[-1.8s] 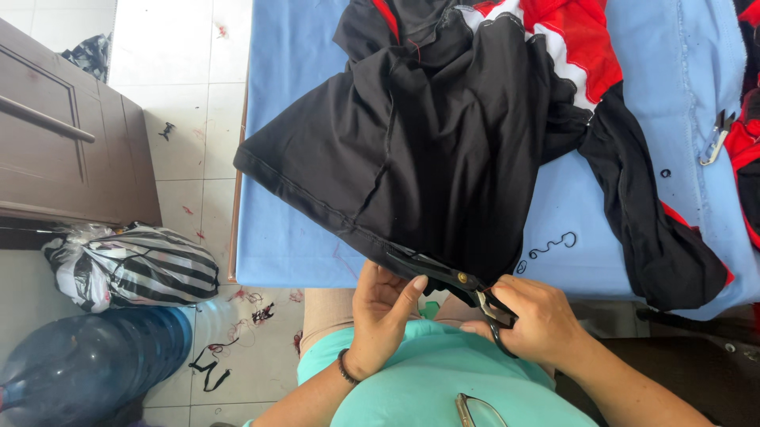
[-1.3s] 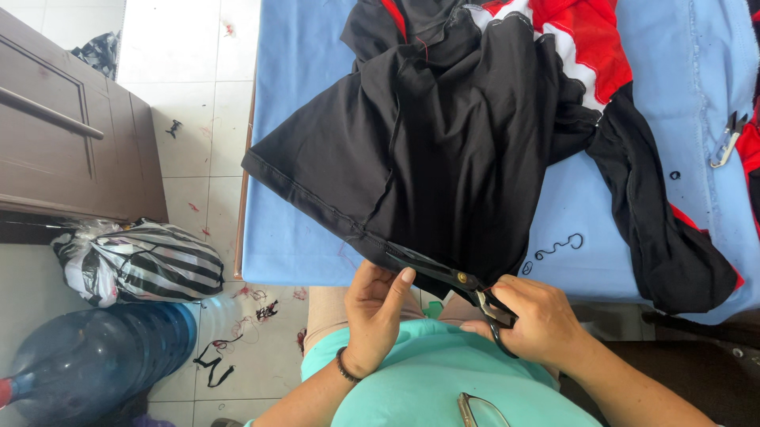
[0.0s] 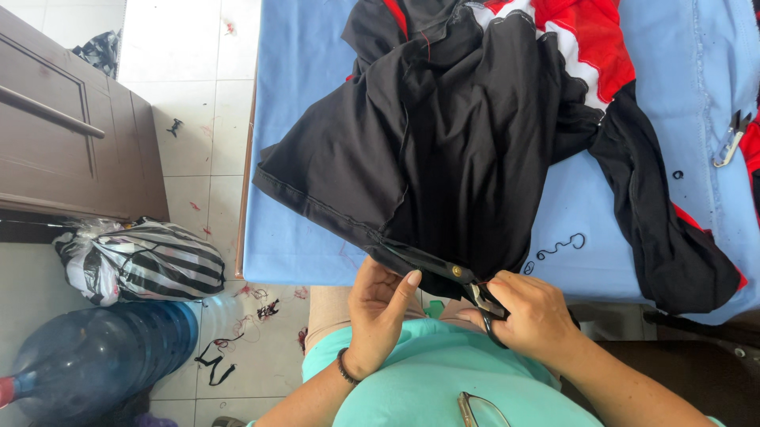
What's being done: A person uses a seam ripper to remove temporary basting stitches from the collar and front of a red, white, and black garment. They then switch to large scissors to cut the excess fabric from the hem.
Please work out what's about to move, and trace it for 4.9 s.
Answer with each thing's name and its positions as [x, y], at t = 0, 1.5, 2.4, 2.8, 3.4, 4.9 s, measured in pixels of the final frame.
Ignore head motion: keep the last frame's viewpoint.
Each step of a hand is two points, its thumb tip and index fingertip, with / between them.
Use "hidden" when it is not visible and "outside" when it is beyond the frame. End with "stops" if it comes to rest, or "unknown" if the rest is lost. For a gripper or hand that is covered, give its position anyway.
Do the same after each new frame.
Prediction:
black, red and white garment: [473, 128] [493, 136] [482, 135] [478, 139] [483, 138] [470, 125]
large black scissors: [458, 273] [492, 272] [481, 269] [480, 253] [524, 285] [491, 231]
left hand: [414, 273]/[410, 266] [435, 262]/[437, 263] [383, 250]/[393, 266] [389, 238]/[380, 223] [362, 242]/[375, 231] [369, 198]/[374, 210]
right hand: [458, 314]/[500, 305] [495, 293]/[538, 310] [475, 316]/[514, 306] [495, 291]/[507, 285] [493, 298]/[523, 280] [503, 280]/[542, 262]

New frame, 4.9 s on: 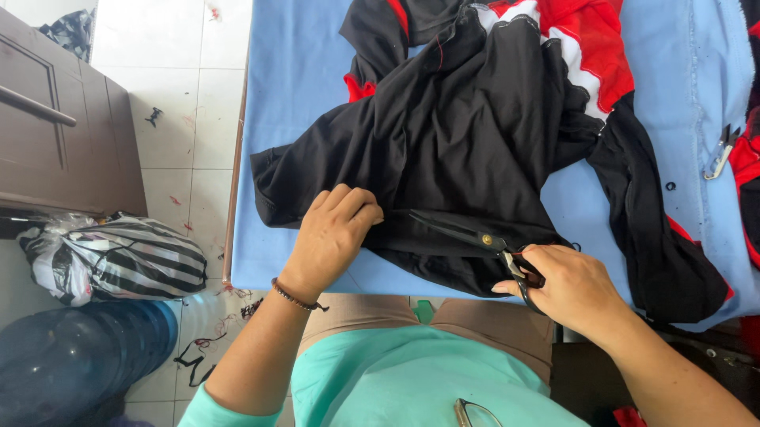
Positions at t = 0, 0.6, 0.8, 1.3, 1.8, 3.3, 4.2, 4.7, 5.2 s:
black, red and white garment: [475, 136] [473, 139] [473, 136] [472, 138] [469, 137] [488, 158] [519, 138] [496, 141] [512, 151]
large black scissors: [488, 241] [467, 238] [466, 237] [458, 238] [453, 236] [490, 288] [726, 345] [630, 319] [564, 306]
left hand: [367, 207]/[373, 220] [350, 206]/[354, 212] [363, 214]/[364, 220] [362, 209]/[353, 214] [360, 208]/[353, 214] [420, 274]/[437, 270] [277, 4]/[261, 52] [495, 305]/[493, 292] [473, 272]/[468, 260]
right hand: [499, 291]/[539, 274] [485, 290]/[517, 265] [485, 291]/[516, 266] [480, 292]/[509, 263] [474, 292]/[504, 263] [456, 328]/[484, 306] [618, 346]/[642, 344] [560, 341]/[586, 342] [540, 367]/[574, 357]

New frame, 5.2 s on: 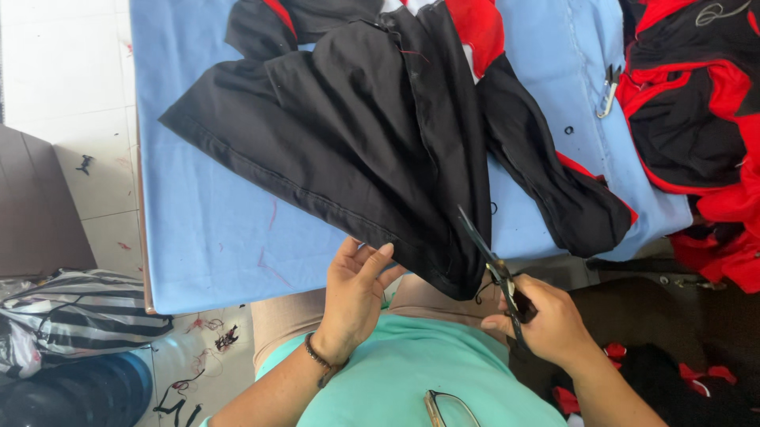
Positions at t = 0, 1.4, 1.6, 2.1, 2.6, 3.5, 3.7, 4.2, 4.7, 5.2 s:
large black scissors: [494, 263] [445, 256] [442, 257] [440, 256] [434, 258] [427, 262] [424, 259] [423, 262] [420, 262] [416, 261]
left hand: [388, 248]/[383, 238] [369, 240]/[370, 235] [372, 246]/[369, 245] [376, 248]/[371, 247] [364, 244]/[364, 233] [361, 247]/[362, 232] [367, 251]/[365, 235] [356, 251]/[354, 232] [365, 253]/[358, 237] [352, 251]/[354, 240]
right hand: [482, 326]/[511, 309] [443, 310]/[488, 291] [441, 310]/[489, 291] [441, 308]/[489, 292] [432, 308]/[479, 295] [426, 313]/[471, 297] [424, 311]/[466, 295] [422, 311]/[468, 296] [419, 313]/[465, 297] [416, 313]/[459, 296]

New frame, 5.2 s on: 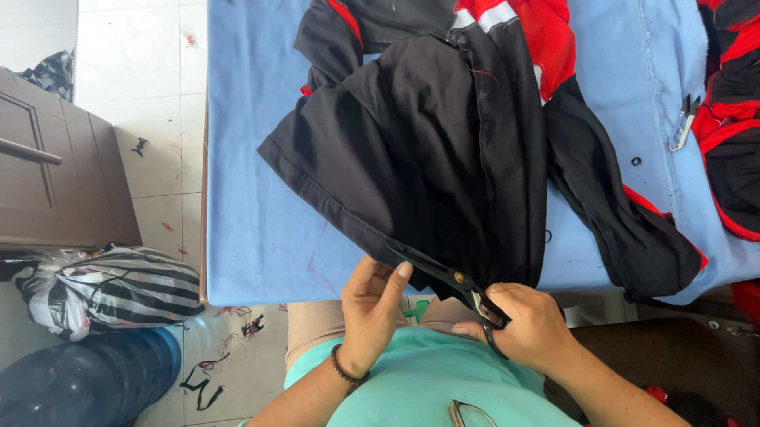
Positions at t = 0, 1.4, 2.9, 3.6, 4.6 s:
large black scissors: [460, 279] [453, 276] [450, 277] [461, 265] [638, 65]
left hand: [404, 265]/[406, 254] [398, 265]/[397, 249] [382, 257]/[386, 242] [417, 265]/[414, 253] [289, 290]/[285, 299]
right hand: [455, 332]/[502, 320] [451, 326]/[496, 315] [445, 330]/[497, 317] [450, 320]/[480, 306] [607, 111]/[638, 104]

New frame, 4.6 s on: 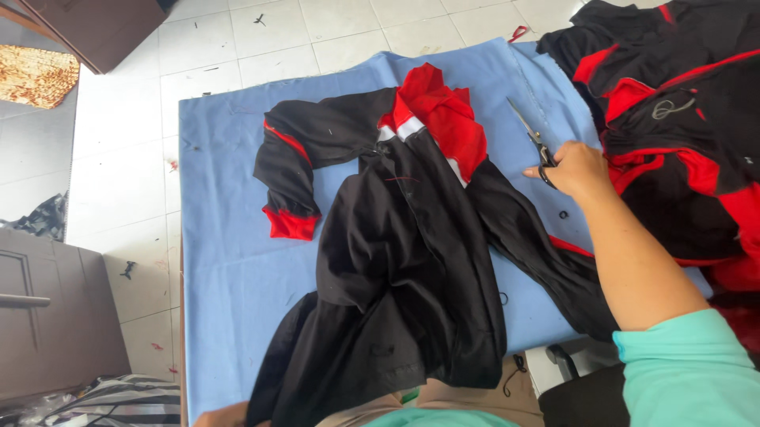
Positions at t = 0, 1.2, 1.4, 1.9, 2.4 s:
black, red and white garment: [404, 225] [381, 235] [379, 229] [321, 194] [325, 221]
left hand: [272, 400]/[268, 410] [202, 338]/[143, 328] [361, 380]/[353, 342] [21, 286]/[40, 218] [151, 337]/[132, 310]
right hand: [530, 177]/[554, 167] [509, 246]/[514, 235] [480, 255]/[483, 249] [512, 384]/[511, 356] [485, 175]/[479, 166]

